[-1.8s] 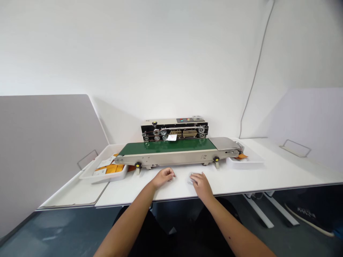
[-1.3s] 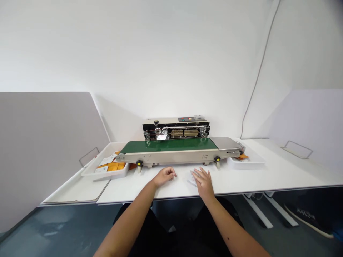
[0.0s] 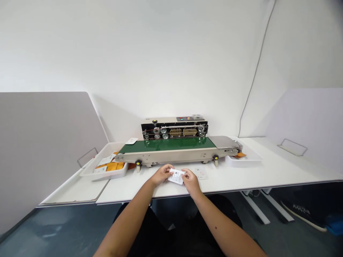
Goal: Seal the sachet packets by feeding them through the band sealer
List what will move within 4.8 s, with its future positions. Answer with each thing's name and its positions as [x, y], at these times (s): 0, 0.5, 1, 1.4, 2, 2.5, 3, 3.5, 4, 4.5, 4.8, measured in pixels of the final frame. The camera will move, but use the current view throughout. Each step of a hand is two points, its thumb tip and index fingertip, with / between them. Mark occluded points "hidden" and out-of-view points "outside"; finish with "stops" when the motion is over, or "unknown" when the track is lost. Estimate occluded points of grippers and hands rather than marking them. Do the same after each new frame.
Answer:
white sachet: [176, 176] [177, 182] [200, 134] [179, 135] [179, 135] [179, 135] [179, 135] [179, 135] [179, 135] [179, 135] hidden
white sachet: [201, 173] [201, 173] [201, 173] [201, 173] [198, 177] [179, 174] [174, 174] [185, 140] [192, 134] [170, 136] [170, 136]
left hand: [174, 173]/[174, 169] [174, 174]/[172, 170] [172, 172]/[171, 168] [172, 171]/[172, 168] [172, 171]/[172, 170] [173, 174]/[175, 170] [173, 171]/[170, 168] [171, 168]/[171, 166] stops
right hand: [182, 175]/[182, 172] [182, 178]/[180, 175] [208, 134]/[209, 132] [207, 139]/[208, 136] [200, 179]/[198, 174] [187, 167]/[185, 169] [180, 173]/[178, 172] [194, 143]/[193, 141] [200, 134]/[202, 133] unknown

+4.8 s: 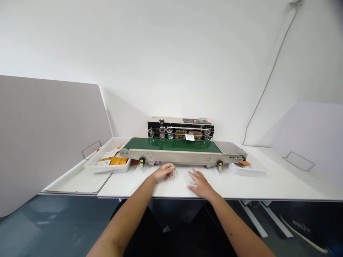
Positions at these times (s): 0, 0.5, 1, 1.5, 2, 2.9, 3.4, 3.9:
white sachet: [192, 179] [193, 170] [178, 178] [194, 147] [202, 139] [175, 163] [180, 171] [216, 137]
right hand: [190, 182]/[189, 174] [198, 168]/[194, 168] [182, 172]/[181, 174] [200, 150]/[199, 150] [204, 138]/[205, 138] [177, 161]/[175, 156] [187, 169]/[185, 168] [219, 139]/[219, 137]

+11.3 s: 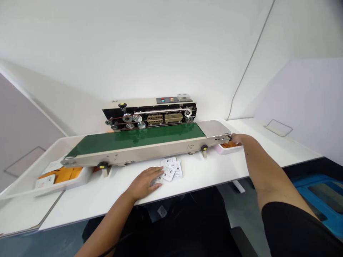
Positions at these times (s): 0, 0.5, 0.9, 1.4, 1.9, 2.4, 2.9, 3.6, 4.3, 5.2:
orange sachet: hidden hidden [246, 130] [179, 170] [171, 180] [169, 185] [189, 164] [188, 165] [196, 159] [189, 120]
orange sachet: hidden hidden [236, 132] [175, 167] [169, 167] stops
left hand: [160, 185]/[165, 172] [160, 185]/[164, 172] [159, 186]/[163, 173] [159, 187]/[162, 172] [158, 186]/[158, 172] [161, 194]/[166, 180] [160, 193]/[165, 178] [160, 193]/[164, 178] [158, 195]/[162, 180] [156, 194]/[159, 182]

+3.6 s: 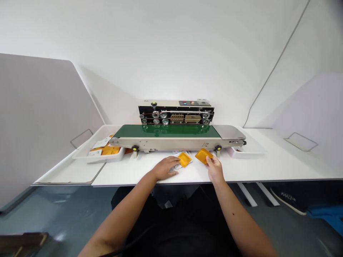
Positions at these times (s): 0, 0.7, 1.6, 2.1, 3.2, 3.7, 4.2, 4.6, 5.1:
orange sachet: [204, 156] [212, 149] [207, 120] [195, 121] [184, 120] [186, 119] [217, 115] [208, 119] [198, 120]
orange sachet: [184, 159] [184, 159] [184, 159] [184, 159] [179, 165] stops
left hand: [178, 174]/[182, 164] [176, 175]/[180, 164] [175, 174]/[178, 166] [175, 173]/[178, 162] [175, 170]/[178, 159] [175, 167]/[179, 158] stops
right hand: [207, 157]/[206, 156] [214, 147]/[213, 145] [207, 118]/[210, 120] [190, 152]/[188, 147] [188, 123]/[187, 121] [189, 120]/[189, 120] [218, 118]/[219, 121] [216, 124]/[213, 121] [190, 151]/[187, 143]

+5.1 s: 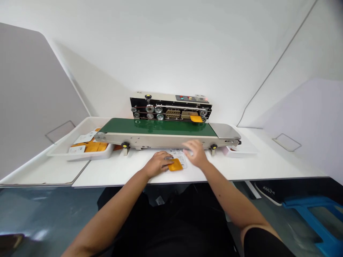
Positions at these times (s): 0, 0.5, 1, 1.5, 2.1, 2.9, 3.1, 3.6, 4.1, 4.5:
orange sachet: [175, 165] [173, 163] [172, 159] [177, 160] [203, 119] [183, 120] stops
white sachet: hidden hidden hidden hidden hidden hidden [169, 155] [170, 165] stops
left hand: [169, 166]/[174, 163] [169, 163]/[172, 161] [165, 159]/[167, 150] [166, 161]/[166, 153] [165, 161]/[166, 153] [168, 162]/[171, 157] [164, 158]/[167, 156] [167, 164]/[168, 156] stops
right hand: [185, 151]/[183, 143] [197, 139]/[194, 137] [173, 159]/[172, 156] [180, 155]/[180, 152] [207, 119]/[208, 119] [172, 167]/[170, 155] [175, 163]/[171, 154] [177, 162]/[174, 159] [178, 162]/[177, 162] [179, 162]/[179, 161]

